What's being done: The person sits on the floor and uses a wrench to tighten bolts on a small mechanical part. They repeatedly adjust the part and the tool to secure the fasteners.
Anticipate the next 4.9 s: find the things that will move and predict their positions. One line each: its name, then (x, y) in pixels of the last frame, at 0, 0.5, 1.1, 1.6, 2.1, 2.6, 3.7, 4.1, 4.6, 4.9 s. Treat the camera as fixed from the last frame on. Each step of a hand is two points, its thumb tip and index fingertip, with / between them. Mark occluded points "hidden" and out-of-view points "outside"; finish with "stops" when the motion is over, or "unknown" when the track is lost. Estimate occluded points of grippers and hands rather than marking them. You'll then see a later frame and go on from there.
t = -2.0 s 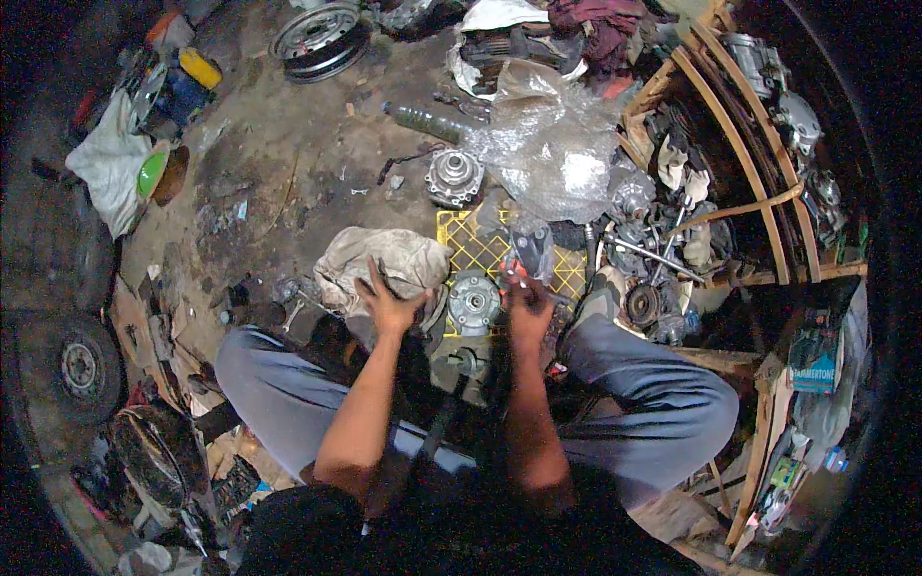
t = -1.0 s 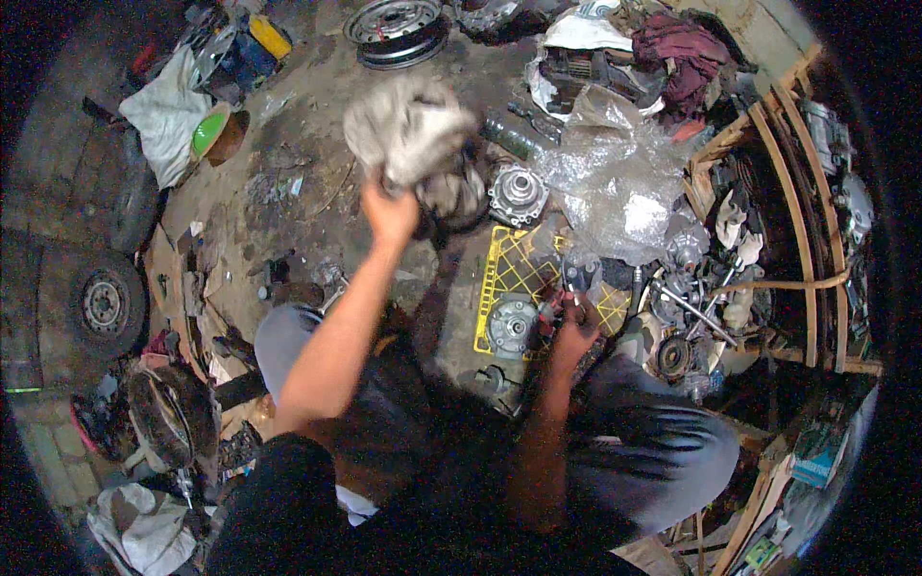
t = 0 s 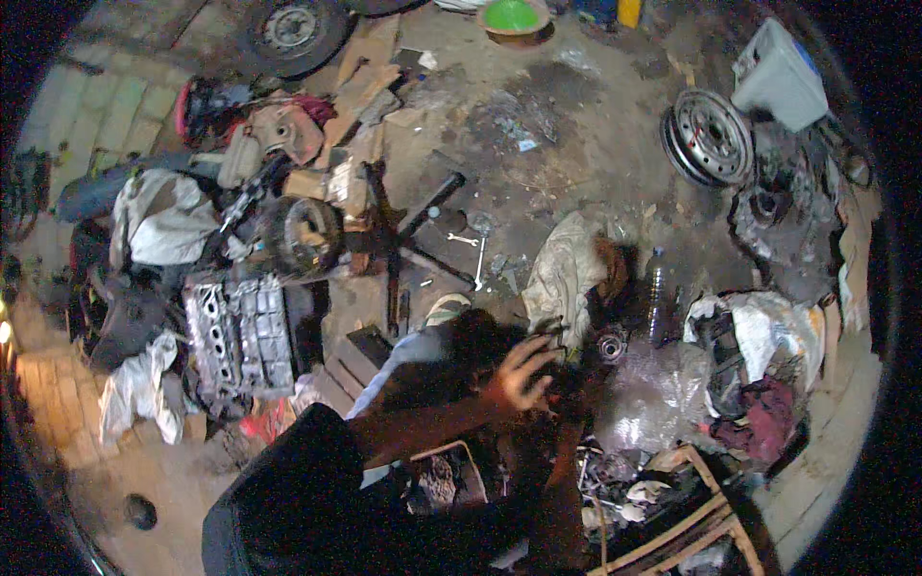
left hand: (545, 378)/(553, 353) (383, 460)/(379, 439) (410, 361)/(410, 348) (435, 292)/(428, 286) (446, 316)/(439, 308) (487, 402)/(484, 400) (484, 394)/(490, 385) (485, 381)/(488, 374) (521, 394)/(536, 381) (518, 397)/(535, 383)
right hand: (561, 396)/(563, 394) (594, 448)/(597, 441) (458, 340)/(468, 336) (441, 304)/(446, 304) (455, 324)/(461, 322) (478, 414)/(489, 401) (544, 442)/(555, 442) (546, 417)/(552, 420) (534, 398)/(550, 396) (531, 400)/(545, 398)

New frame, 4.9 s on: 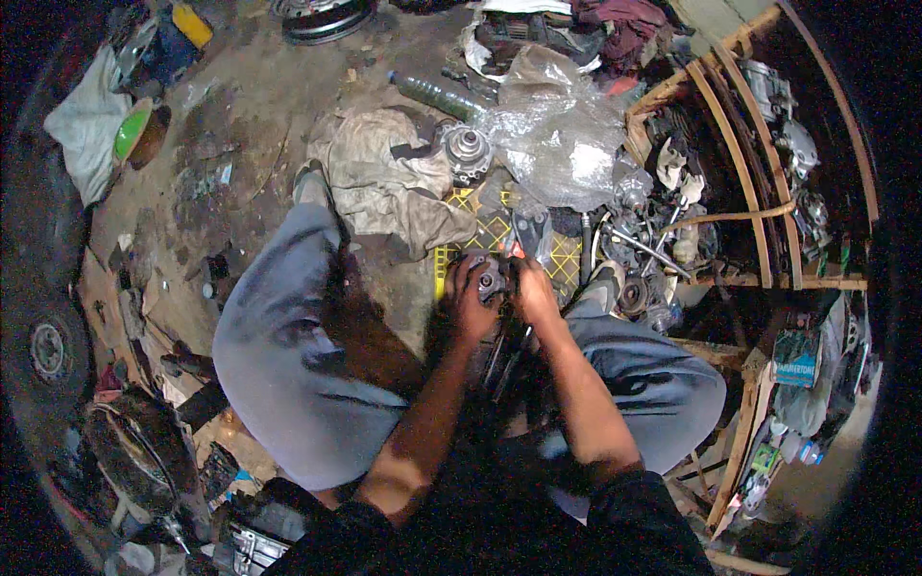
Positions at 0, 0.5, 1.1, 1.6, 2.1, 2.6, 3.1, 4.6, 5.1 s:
L-shaped socket wrench: (494, 357) (494, 357) (494, 357) (494, 357) (494, 357) (494, 353) (625, 246) (553, 217) (554, 263)
small metal socket: hidden hidden hidden hidden (512, 273) (496, 280) (492, 275) (508, 269) (506, 269)
left hand: (499, 297)/(486, 264) (498, 295)/(488, 263) (502, 294)/(491, 266) (497, 290)/(487, 267) (515, 286)/(499, 256) (509, 276)/(501, 267) (503, 274)/(494, 264) (507, 279)/(501, 263) (511, 279)/(504, 264)
right hand: (509, 281)/(513, 260) (507, 274)/(516, 267) (512, 281)/(518, 267) (507, 276)/(509, 252) (530, 315)/(537, 311) (499, 313)/(510, 308) (603, 207)/(589, 205) (540, 258)/(526, 251) (536, 270)/(531, 253)

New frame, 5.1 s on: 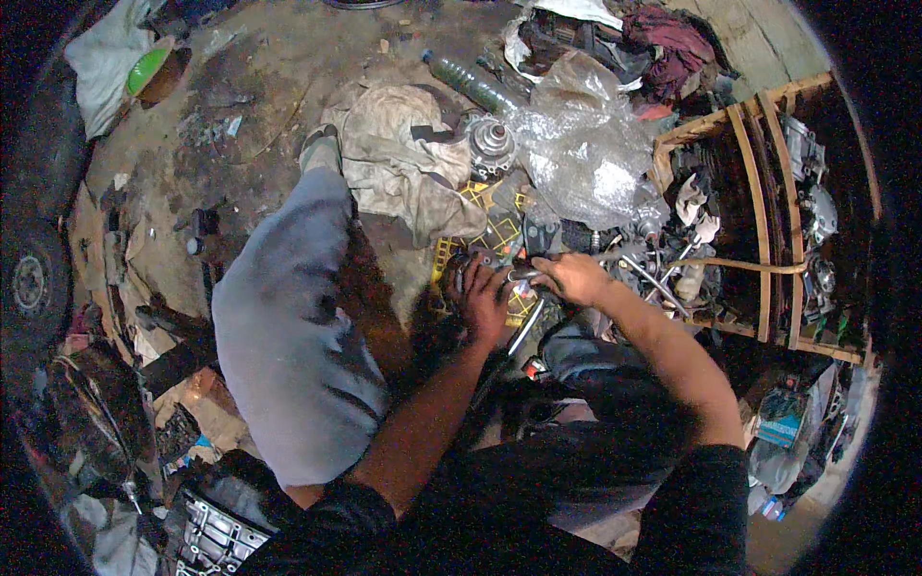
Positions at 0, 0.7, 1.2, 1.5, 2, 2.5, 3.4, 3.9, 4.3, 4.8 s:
L-shaped socket wrench: (565, 279) (536, 322) (484, 343) (485, 359) (594, 300) (569, 252) (561, 227) (556, 314) (537, 354) (475, 323)
left hand: (512, 286)/(508, 269) (501, 281)/(500, 262) (491, 277)/(504, 261) (499, 285)/(504, 266) (508, 286)/(504, 270) (508, 295)/(505, 274) (507, 292)/(507, 274) (500, 295)/(503, 275) (496, 291)/(500, 273) (486, 279)/(492, 271)
right hand: (540, 281)/(537, 263) (521, 283)/(530, 289) (509, 279)/(496, 288) (517, 287)/(510, 292) (545, 278)/(557, 270) (528, 303)/(553, 280) (527, 295)/(545, 267) (509, 288)/(534, 294) (509, 286)/(518, 290) (506, 271)/(483, 295)

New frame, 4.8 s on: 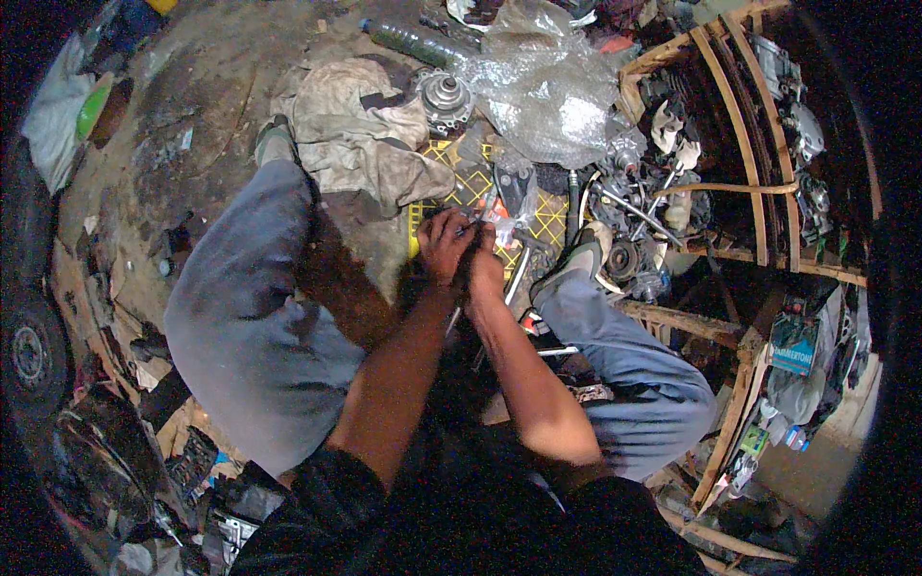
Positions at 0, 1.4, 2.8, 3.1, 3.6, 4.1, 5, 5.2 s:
L-shaped socket wrench: (467, 285) (566, 208) (579, 226) (572, 270) (542, 285) (532, 310) (481, 296) (461, 316)
left hand: (474, 238)/(479, 229) (500, 251)/(494, 229) (505, 256)/(498, 236) (500, 256)/(496, 235) (494, 252)/(489, 231) (492, 262)/(492, 244) (477, 254)/(487, 241) (480, 261)/(487, 238)
right hand: (493, 228)/(474, 255) (542, 242)/(544, 229) (540, 248)/(550, 236) (530, 259)/(545, 251) (518, 260)/(530, 251) (504, 246)/(502, 273) (505, 261)/(476, 261) (495, 264)/(475, 267)

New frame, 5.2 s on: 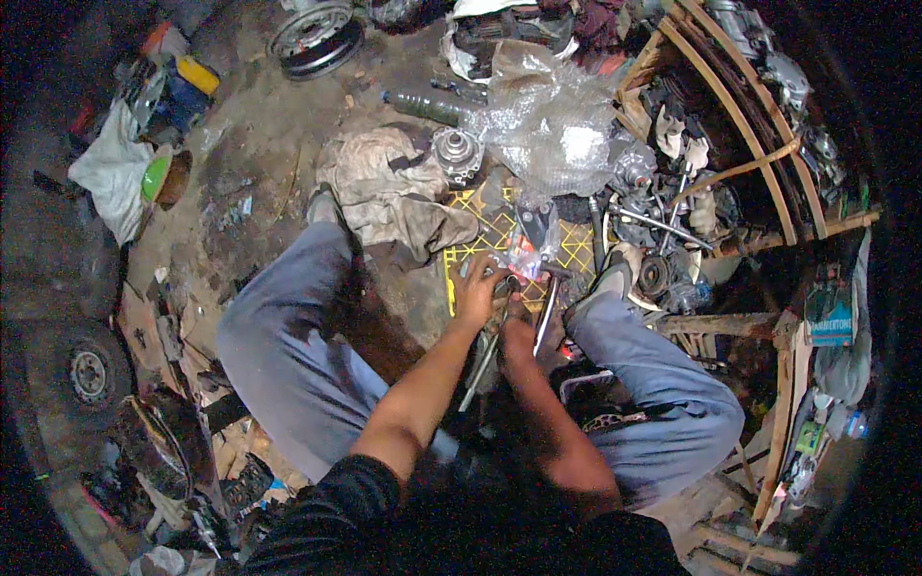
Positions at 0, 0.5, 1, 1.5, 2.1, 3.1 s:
L-shaped socket wrench: (490, 346) (567, 298) (556, 303) (553, 298) (585, 299) (539, 317)
left hand: (506, 295)/(508, 273) (515, 286)/(504, 271) (507, 288)/(501, 273) (507, 287)/(506, 273) (510, 291)/(507, 275) (487, 304)/(479, 268)
right hand: (514, 294)/(500, 300) (548, 276)/(544, 265) (529, 284)/(526, 276) (529, 284)/(526, 271) (531, 290)/(529, 278) (511, 295)/(515, 284)

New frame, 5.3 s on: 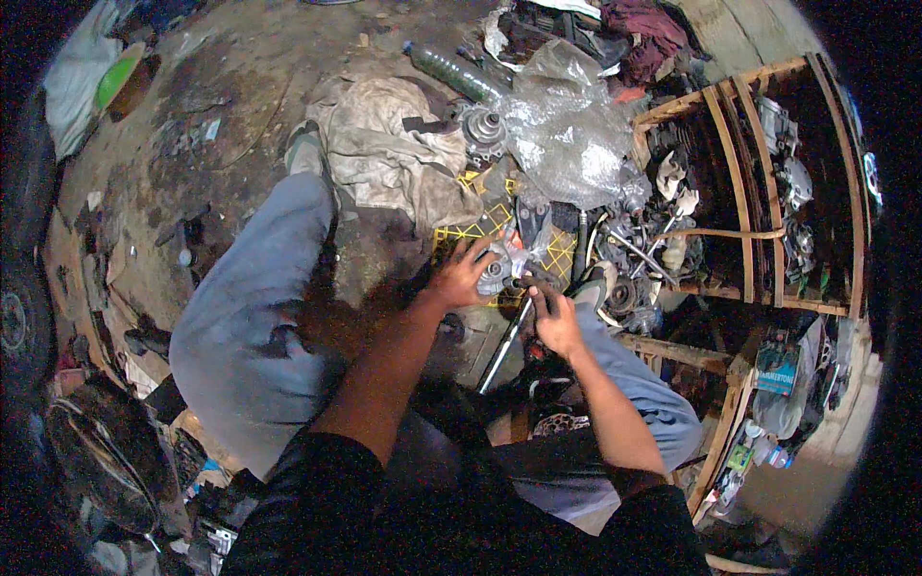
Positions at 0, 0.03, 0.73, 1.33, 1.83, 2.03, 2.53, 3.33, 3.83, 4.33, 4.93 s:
L-shaped socket wrench: (550, 314) (550, 313) (562, 304) (542, 317) (466, 331) (467, 340) (488, 351) (587, 296) (583, 258) (564, 237) (570, 287)
left hand: (487, 296)/(497, 258) (487, 296)/(497, 258) (486, 299)/(493, 257) (492, 300)/(491, 257) (480, 289)/(490, 259) (475, 280)/(488, 254) (476, 293)/(489, 255) (490, 297)/(491, 256) stops
right hand: (533, 289)/(532, 285) (533, 288)/(530, 283) (526, 293)/(524, 275) (523, 299)/(523, 292) (515, 283)/(497, 285) (514, 285)/(496, 287) (535, 290)/(517, 297) (533, 305)/(531, 282) (541, 303)/(526, 276) (538, 295)/(531, 273) (525, 297)/(522, 280)

